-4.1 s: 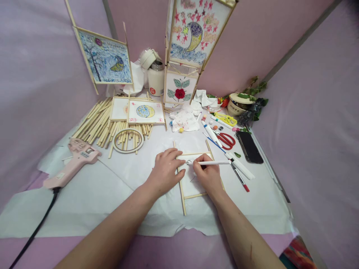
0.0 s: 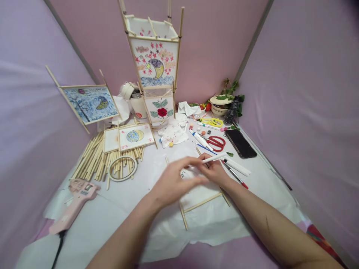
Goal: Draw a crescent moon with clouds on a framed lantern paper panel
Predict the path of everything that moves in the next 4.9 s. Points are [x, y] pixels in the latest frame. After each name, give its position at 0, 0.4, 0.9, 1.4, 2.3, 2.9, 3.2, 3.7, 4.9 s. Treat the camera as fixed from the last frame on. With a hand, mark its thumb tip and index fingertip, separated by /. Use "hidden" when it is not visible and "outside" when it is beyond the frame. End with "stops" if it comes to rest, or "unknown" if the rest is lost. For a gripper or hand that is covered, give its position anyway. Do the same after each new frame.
white pen: [212, 158] [210, 163] [209, 165] stops
left hand: [196, 174]/[195, 164] [191, 182]/[188, 165] [194, 186]/[189, 165] stops
right hand: [197, 165]/[198, 166] [199, 166]/[197, 170] [198, 170]/[197, 172] stops

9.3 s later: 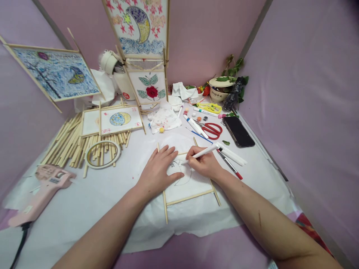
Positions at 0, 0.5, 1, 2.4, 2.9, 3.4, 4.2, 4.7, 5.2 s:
white pen: [200, 154] [201, 153] [202, 152] [211, 149] [214, 163] [211, 173] [208, 171] stops
right hand: [190, 160]/[189, 162] [191, 160]/[191, 162] [192, 158]/[191, 161] [196, 149]/[194, 147] [197, 164]/[197, 166] [192, 169]/[196, 174] [190, 168]/[193, 173] stops

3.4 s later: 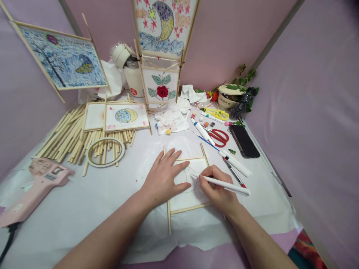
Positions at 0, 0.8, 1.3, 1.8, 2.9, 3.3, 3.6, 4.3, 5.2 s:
white pen: [222, 184] [218, 181] [217, 180] [217, 180] [216, 180] [215, 179] [215, 179] [217, 179] [220, 176]

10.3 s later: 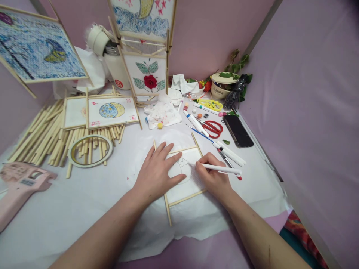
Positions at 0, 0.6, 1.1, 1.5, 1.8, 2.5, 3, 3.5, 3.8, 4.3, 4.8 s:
white pen: [215, 167] [212, 172] [209, 172] [209, 172] [210, 172] [210, 172] [209, 171] [210, 171] [211, 171] [225, 174] [222, 171]
right hand: [198, 163]/[202, 170] [192, 167]/[195, 173] [191, 168]/[195, 175] [191, 168]/[195, 174] [191, 168]/[196, 174] [192, 167]/[197, 173] [192, 167]/[197, 173] [193, 166]/[197, 173] [193, 166]/[197, 172] [205, 164]/[205, 165] [200, 167]/[201, 167]

